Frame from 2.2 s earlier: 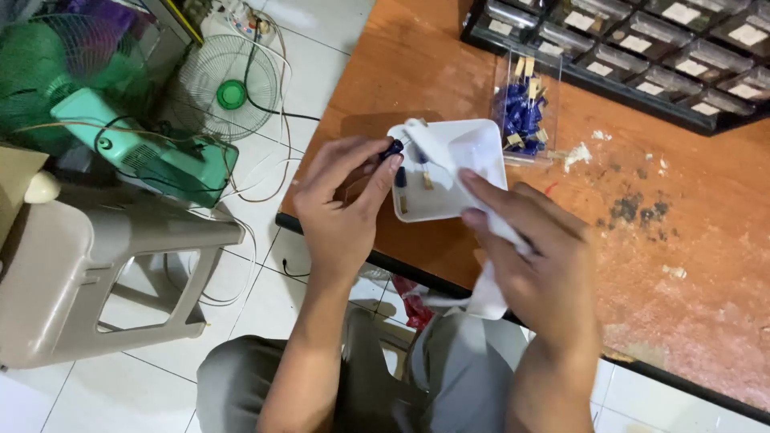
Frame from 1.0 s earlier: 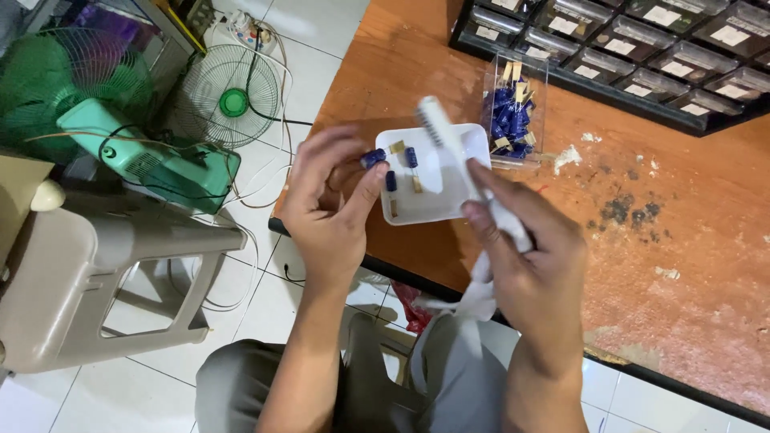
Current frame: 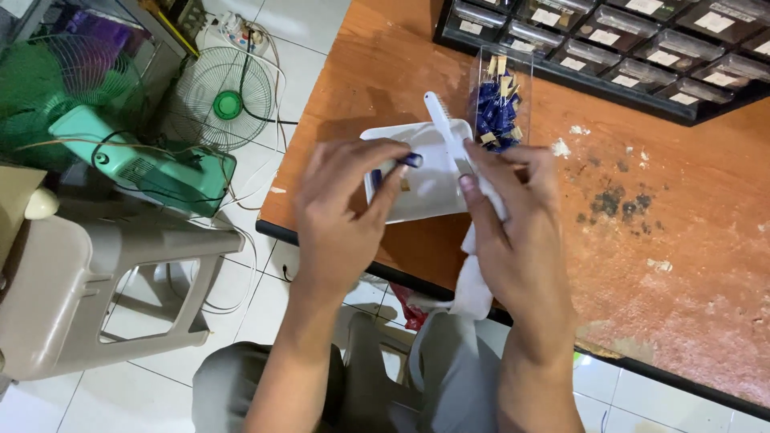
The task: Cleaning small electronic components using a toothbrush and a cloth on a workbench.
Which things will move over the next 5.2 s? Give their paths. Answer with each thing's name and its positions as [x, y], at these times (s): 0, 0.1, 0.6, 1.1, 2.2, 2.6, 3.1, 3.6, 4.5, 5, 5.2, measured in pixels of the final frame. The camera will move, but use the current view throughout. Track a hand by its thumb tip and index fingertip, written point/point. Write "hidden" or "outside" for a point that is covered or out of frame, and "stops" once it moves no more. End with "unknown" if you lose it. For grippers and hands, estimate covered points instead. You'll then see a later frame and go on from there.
white cloth: [476, 274] [480, 264] [525, 227] [497, 245] [440, 273] [437, 284] [425, 261] [429, 278] [431, 252] [574, 244] [500, 267]
blue capacitor with taped leads: [410, 160] [422, 171] [495, 247] [470, 228] [429, 230] [423, 240] [413, 222] [418, 217] [372, 179] [502, 80] hidden
left hand: [407, 164]/[405, 152] [414, 173]/[414, 165] [487, 255]/[499, 233] [461, 234]/[473, 215] [422, 237]/[414, 224] [414, 252]/[402, 233] [413, 236]/[410, 215] [413, 235]/[400, 229] [372, 193]/[362, 176] [516, 87]/[502, 67] [467, 41]/[472, 41]
right hand: [467, 183]/[467, 141] [489, 178]/[498, 136] [552, 177]/[537, 154] [523, 207]/[525, 210] [461, 241]/[447, 210] [454, 238]/[439, 220] [438, 228]/[434, 208] [434, 228]/[426, 215] [456, 223]/[445, 204] [625, 190]/[591, 195] [503, 220]/[491, 186]

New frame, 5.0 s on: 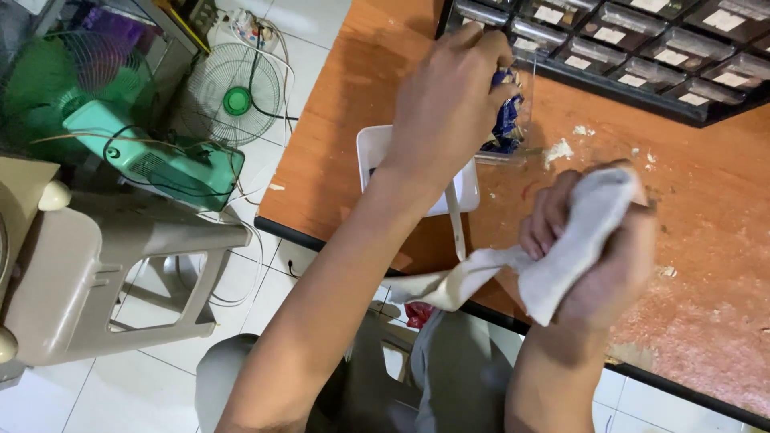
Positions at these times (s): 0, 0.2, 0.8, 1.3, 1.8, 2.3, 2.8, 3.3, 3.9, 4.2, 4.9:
white toothbrush: [452, 202] [452, 202] [473, 138] [513, 114] [481, 124] [393, 211] [330, 231] [320, 218] [326, 240] [326, 232] [320, 226]
white cloth: [565, 247] [492, 268] [477, 238] [483, 261] [479, 266] [453, 295] [398, 285] [380, 278] [392, 290] [390, 283] [384, 280]
blue capacitor with taped leads: hidden hidden hidden hidden [405, 133] [324, 167] [282, 187] [283, 187] [268, 183] [272, 179] [279, 175]
white square plastic tray: [417, 171] [417, 171] [427, 166] [432, 163] [417, 173] stops
left hand: [515, 85]/[501, 65] [461, 39]/[466, 39] [378, 188]/[398, 180] [420, 175]/[405, 161] [410, 148]/[414, 123] [317, 181]/[321, 163] [274, 195]/[274, 181] [281, 197]/[274, 182] [264, 195]/[257, 175] [264, 194]/[262, 172] [272, 187]/[270, 168]
right hand: [618, 192]/[584, 197] [496, 221]/[485, 186] [470, 200]/[479, 167] [500, 173]/[523, 136] [483, 196]/[506, 145] [426, 285]/[435, 232] [374, 277]/[364, 234] [353, 273]/[356, 226] [365, 285]/[365, 242] [360, 277]/[360, 232] [355, 277]/[358, 231]

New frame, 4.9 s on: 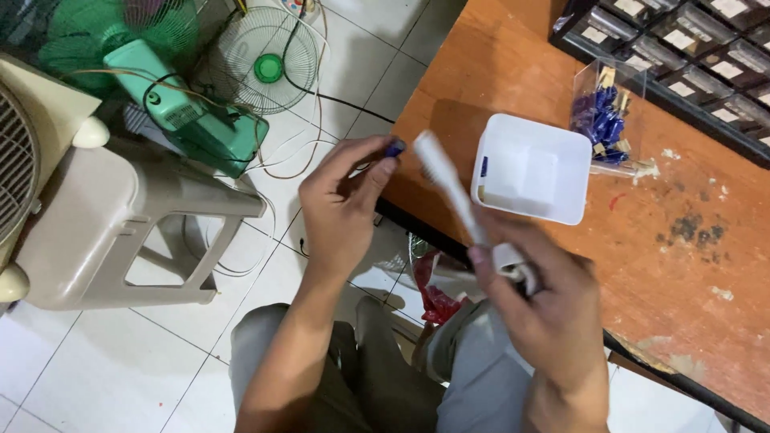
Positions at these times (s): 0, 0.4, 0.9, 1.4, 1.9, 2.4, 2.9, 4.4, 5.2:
white toothbrush: [462, 204] [468, 194] [469, 223] [454, 209] [456, 209] [475, 210] [483, 206] [458, 211] [492, 166]
white cloth: [505, 266] [507, 259] [512, 271] [496, 256] [503, 266] [522, 271] [530, 268] [506, 273] [509, 251]
left hand: [393, 159]/[393, 139] [402, 169]/[400, 146] [389, 160]/[385, 138] [388, 170]/[370, 156] [399, 174]/[392, 152] [401, 173]/[364, 153] [390, 172]/[399, 147] [377, 162]/[385, 147] [389, 169]/[381, 155]
right hand: [474, 259]/[480, 215] [473, 252]/[486, 209] [486, 276]/[484, 228] [463, 250]/[465, 208] [478, 248]/[474, 214] [495, 245]/[495, 214] [501, 241]/[503, 212] [482, 242]/[477, 211] [497, 209]/[504, 178]

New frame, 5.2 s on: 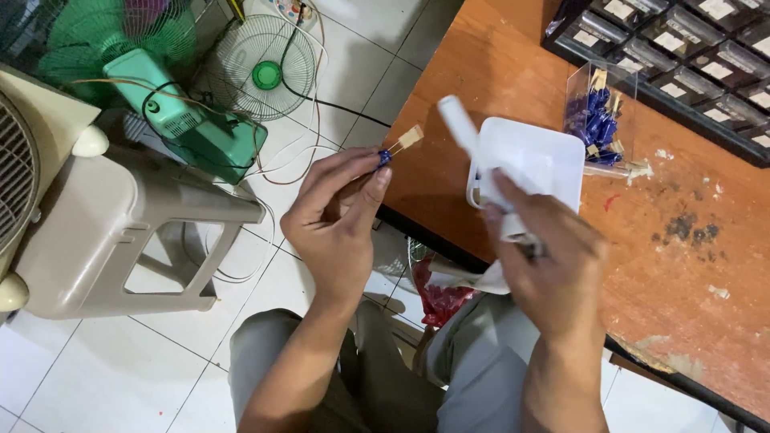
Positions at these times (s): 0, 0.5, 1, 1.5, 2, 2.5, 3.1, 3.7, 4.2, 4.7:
white toothbrush: [486, 168] [496, 196] [478, 213] [531, 214] [592, 217] [704, 172] stops
white cloth: [505, 253] [539, 260] [527, 268] [576, 282] [630, 292] [731, 289] [636, 270] [628, 253] [624, 274] [626, 268]
blue capacitor with taped leads: [384, 156] [377, 161] [386, 163] [396, 166] [548, 135] [671, 230] [623, 220] [662, 238] [678, 262] [675, 220]
left hand: [385, 173]/[377, 159] [383, 168]/[366, 149] [395, 175]/[344, 165] [401, 179]/[367, 164] [545, 154]/[547, 125] [661, 251]/[681, 224] [613, 228]/[633, 208] [667, 258]/[643, 221] [674, 267]/[620, 235] [677, 237]/[630, 199]
right hand: [492, 211]/[499, 180] [511, 241]/[513, 202] [494, 252]/[494, 216] [550, 257]/[554, 222] [599, 271]/[617, 225] outside [660, 253]/[657, 237] [650, 260]/[661, 224] [625, 272]/[625, 237] [632, 231]/[633, 214]

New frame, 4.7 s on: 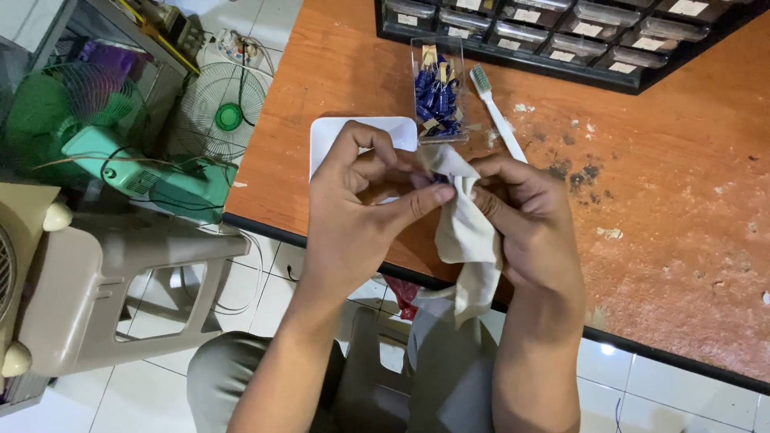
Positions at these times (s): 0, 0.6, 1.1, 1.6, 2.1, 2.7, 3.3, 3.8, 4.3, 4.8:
white toothbrush: [502, 125] [502, 125] [502, 125] [502, 125] [502, 122] [486, 109] [273, 218] [274, 229] [293, 228] [293, 202]
white cloth: [467, 231] [466, 214] [459, 217] [511, 231] [504, 278] [488, 264] [331, 294] [337, 301] [353, 301] [343, 288]
blue capacitor with taped leads: [440, 179] [432, 182] [425, 184] [417, 80] hidden hidden hidden hidden hidden hidden
blue capacitor with taped leads: [326, 167] [326, 167] [326, 167] hidden hidden [297, 151] [219, 210] [196, 215] [187, 208] [245, 181]
left hand: [448, 195]/[394, 169] [451, 218]/[416, 191] [428, 196]/[394, 198] [426, 98]/[408, 86] [303, 182]/[320, 170] [310, 164]/[303, 134] [232, 212]/[212, 204] [216, 210]/[197, 205] [204, 205]/[182, 198] [230, 187]/[229, 177]
right hand: [465, 194]/[460, 178] [466, 212]/[465, 186] [444, 177]/[445, 165] [545, 164]/[547, 178] [509, 175]/[519, 153] [507, 177]/[510, 152] [312, 233]/[305, 229] [318, 245]/[309, 239] [335, 241]/[327, 235] [332, 219]/[324, 215]

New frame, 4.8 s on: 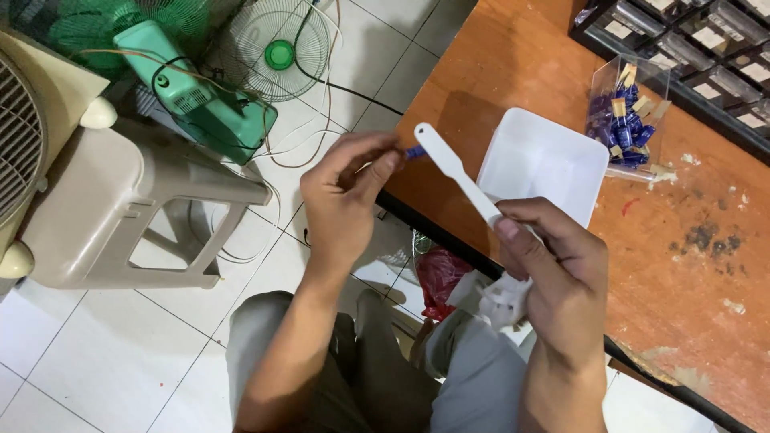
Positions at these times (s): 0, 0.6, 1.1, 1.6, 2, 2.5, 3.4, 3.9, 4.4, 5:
white toothbrush: [475, 195] [461, 206] [477, 207] [497, 204] [444, 196] [456, 202] [458, 204] [478, 197] [447, 208] [441, 211]
white cloth: [500, 301] [497, 295] [502, 301] [506, 299] [482, 295] [491, 301] [495, 299] [501, 300] [488, 306] [486, 307]
blue capacitor with taped leads: [414, 153] [431, 149] [433, 155] [413, 148] [425, 141] [415, 143] [433, 144] [400, 160] [372, 152] [365, 157]
left hand: [395, 155]/[395, 143] [416, 180]/[389, 145] [397, 169]/[360, 166] [394, 160]/[397, 143] [389, 167]/[379, 137] [373, 160]/[361, 153] [399, 175]/[372, 180] [385, 172]/[385, 153] [357, 164]/[342, 163] [360, 169]/[343, 171]
right hand: [507, 224]/[492, 216] [483, 228]/[480, 209] [506, 226]/[502, 212] [522, 228]/[524, 211] [468, 221]/[464, 204] [485, 226]/[478, 207] [484, 227]/[480, 207] [505, 228]/[490, 208] [480, 231]/[464, 220] [474, 230]/[457, 224]

